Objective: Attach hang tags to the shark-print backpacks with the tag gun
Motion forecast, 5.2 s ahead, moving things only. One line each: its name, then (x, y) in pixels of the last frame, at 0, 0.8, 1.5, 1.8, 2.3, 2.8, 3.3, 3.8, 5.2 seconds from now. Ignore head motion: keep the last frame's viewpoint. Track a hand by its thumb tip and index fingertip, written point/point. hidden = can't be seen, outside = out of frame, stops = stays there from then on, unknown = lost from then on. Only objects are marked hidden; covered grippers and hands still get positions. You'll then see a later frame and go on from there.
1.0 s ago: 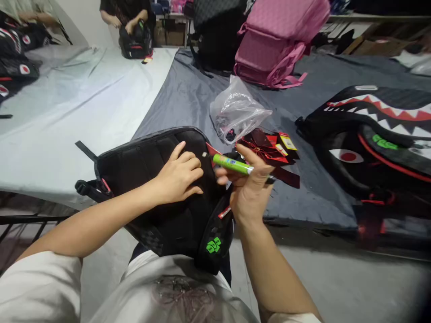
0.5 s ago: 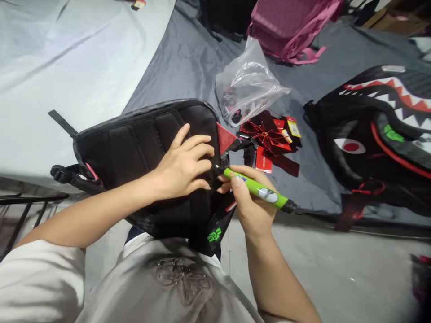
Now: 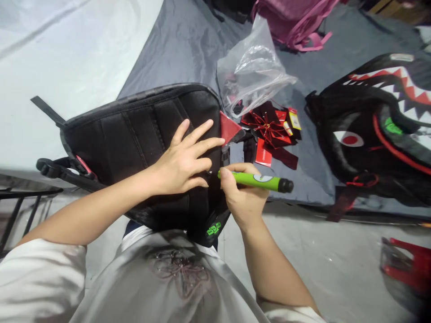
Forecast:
black checkered shark-print backpack: (148, 154) (148, 153) (147, 151) (147, 151) (153, 159) (167, 181) (193, 264) (187, 223) (165, 203)
green marker pen: (255, 180) (255, 173) (256, 175) (257, 176) (256, 179) (261, 194) outside (252, 232) (202, 170)
left hand: (210, 182)/(201, 170) (209, 182)/(201, 172) (210, 182)/(200, 172) (210, 182)/(201, 172) (208, 179)/(201, 169) (199, 179)/(202, 161) (246, 272)/(220, 242) (202, 174)/(227, 143) (170, 161)/(186, 113)
right hand: (221, 168)/(222, 173) (223, 164)/(226, 173) (222, 168)/(224, 173) (222, 167)/(224, 175) (223, 168)/(224, 174) (223, 179)/(226, 172) (299, 279)/(411, 304) (227, 204)/(241, 195) (184, 172)/(196, 143)

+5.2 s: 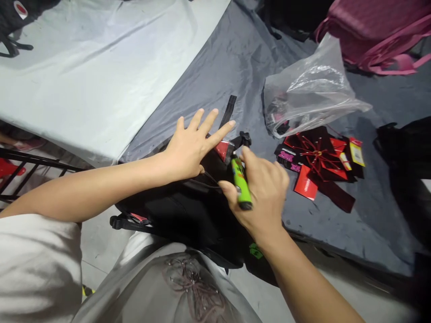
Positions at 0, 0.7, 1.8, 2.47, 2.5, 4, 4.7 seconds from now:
black checkered shark-print backpack: (192, 205) (190, 202) (187, 203) (184, 200) (184, 200) (186, 200) (194, 213)
green marker pen: (240, 182) (227, 186) (223, 188) (216, 186) (217, 186) (216, 189) (205, 188)
left hand: (202, 165)/(234, 121) (202, 164)/(231, 125) (204, 163)/(227, 127) (203, 162)/(227, 128) (203, 162)/(227, 128) (203, 163)/(228, 127) (177, 169)/(214, 117)
right hand: (220, 179)/(239, 153) (218, 193)/(208, 181) (218, 190)/(204, 183) (218, 190)/(204, 182) (218, 190)/(204, 182) (209, 186)/(204, 179) (198, 185)/(191, 176)

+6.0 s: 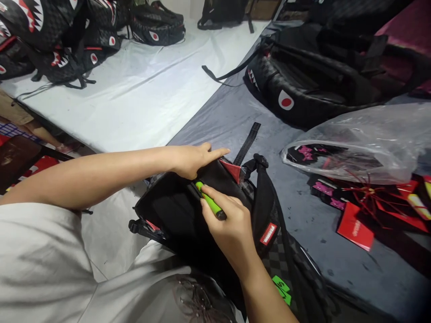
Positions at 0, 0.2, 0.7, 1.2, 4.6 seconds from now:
green marker pen: (210, 201) (218, 207) (214, 200) (211, 201) hidden

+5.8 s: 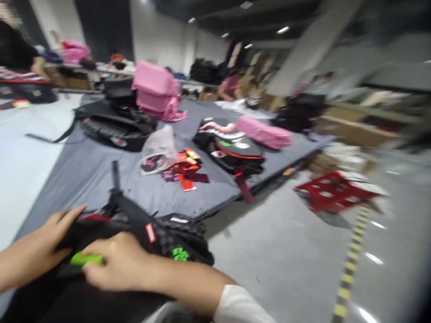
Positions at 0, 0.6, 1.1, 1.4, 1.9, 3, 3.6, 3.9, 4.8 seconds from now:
black checkered shark-print backpack: (101, 274) (122, 275) (110, 281) (111, 286) (110, 274) (102, 288) (109, 307) (109, 307) (114, 290)
green marker pen: (86, 259) (99, 249) (94, 254) (95, 253) (185, 167) hidden (152, 229) (155, 223) hidden
small black and pink label: hidden hidden hidden (165, 177) (169, 171) (128, 201) (112, 243) (103, 238) hidden
left hand: (74, 235)/(89, 202) (72, 243)/(97, 199) (72, 241)/(94, 199) (75, 236)/(93, 199) (75, 240)/(93, 200) (90, 223)/(90, 192) (100, 250)/(105, 250) (92, 251)/(91, 248) (62, 287)/(39, 271)
right hand: (88, 268)/(83, 253) (98, 252)/(89, 248) (94, 256)/(83, 252) (90, 258)/(82, 251) (170, 167)/(171, 164) (144, 205)/(133, 206) (132, 230)/(127, 224) (129, 230)/(129, 221) (106, 252)/(106, 260)

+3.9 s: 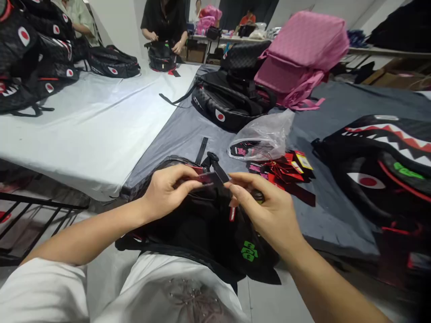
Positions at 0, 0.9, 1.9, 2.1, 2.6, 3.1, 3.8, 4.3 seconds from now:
black checkered shark-print backpack: (192, 224) (181, 219) (183, 218) (184, 218) (183, 216) (180, 218) (182, 220) (187, 220)
green marker pen: (255, 195) hidden hidden hidden hidden hidden (201, 185) (217, 187)
left hand: (201, 183)/(197, 181) (160, 194)/(152, 178) (159, 191)/(150, 178) (159, 192)/(150, 178) (160, 194)/(150, 170) stops
right hand: (228, 186)/(224, 181) (187, 193)/(183, 199) (164, 176)/(161, 180) (161, 179)/(162, 182) (162, 177)/(159, 183) (165, 179)/(163, 181) (162, 190)/(163, 187) (181, 190)/(181, 193)

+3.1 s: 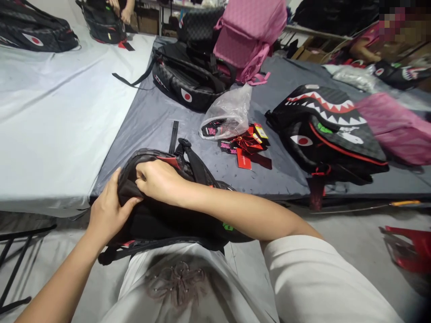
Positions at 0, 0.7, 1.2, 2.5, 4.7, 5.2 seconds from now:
black checkered shark-print backpack: (165, 214) (168, 215) (173, 213) (165, 158) (143, 123) (143, 123)
green marker pen: hidden (180, 175) (197, 173) (235, 211) (292, 167) (224, 216)
hang tag set with red string: hidden hidden hidden hidden (268, 171) (186, 222)
left hand: (139, 196)/(119, 168) (137, 196)/(120, 170) (137, 193)/(121, 168) (41, 137)/(94, 134) (244, 156)/(243, 153) (176, 189)/(177, 188)
right hand: (140, 179)/(138, 181) (138, 191)/(139, 187) (160, 186)/(161, 188) (195, 194)/(188, 189) (279, 160)/(274, 157) (207, 188)/(202, 186)

